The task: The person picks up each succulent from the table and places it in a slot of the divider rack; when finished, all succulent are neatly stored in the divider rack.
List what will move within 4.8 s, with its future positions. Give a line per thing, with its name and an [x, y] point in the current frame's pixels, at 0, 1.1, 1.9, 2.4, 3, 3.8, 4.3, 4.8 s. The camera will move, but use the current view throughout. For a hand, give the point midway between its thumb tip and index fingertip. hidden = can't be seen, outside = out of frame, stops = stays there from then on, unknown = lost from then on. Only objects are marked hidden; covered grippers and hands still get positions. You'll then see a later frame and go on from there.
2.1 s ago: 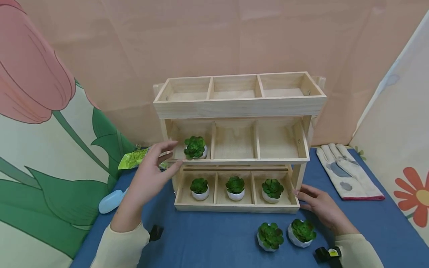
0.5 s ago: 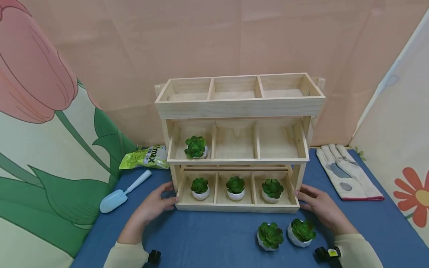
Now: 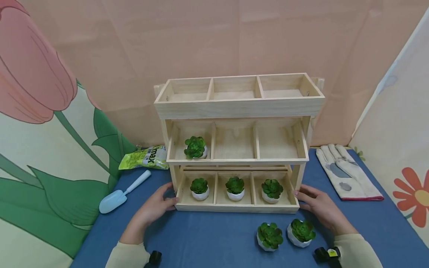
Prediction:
right hand: [291, 186] [291, 186] [299, 188] [305, 198] [303, 218] [297, 228] stops

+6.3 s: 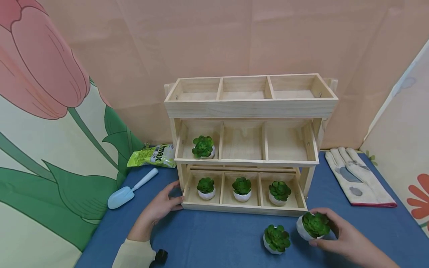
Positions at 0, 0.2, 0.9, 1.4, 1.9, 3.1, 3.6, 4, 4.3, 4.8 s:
green succulent in white pot: [313, 226] [313, 221] [306, 192] [287, 165] [265, 142] [236, 141] [233, 145] [233, 148] stops
right hand: [307, 224] [306, 219] [301, 192] [281, 167] [259, 144] [231, 143] [228, 146] [231, 147] [237, 143] [255, 141]

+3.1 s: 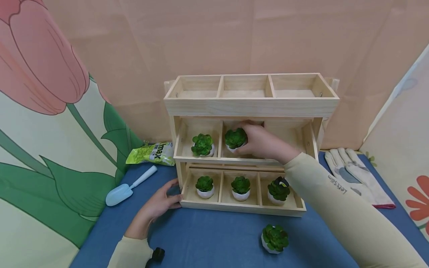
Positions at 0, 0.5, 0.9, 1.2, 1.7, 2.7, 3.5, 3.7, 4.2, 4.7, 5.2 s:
right hand: [230, 141] [228, 144] [230, 146] [237, 142] [255, 139] [286, 194] [289, 227] [286, 229] [281, 231] [275, 234] [272, 237]

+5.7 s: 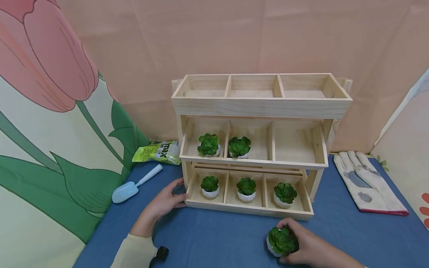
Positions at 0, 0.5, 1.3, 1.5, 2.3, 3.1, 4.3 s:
green succulent in white pot: [282, 242] [281, 242] [288, 231] [291, 226] [305, 181] [302, 144] [287, 145]
right hand: [276, 243] [274, 242] [283, 230] [285, 224] [298, 184] [296, 147] [281, 146]

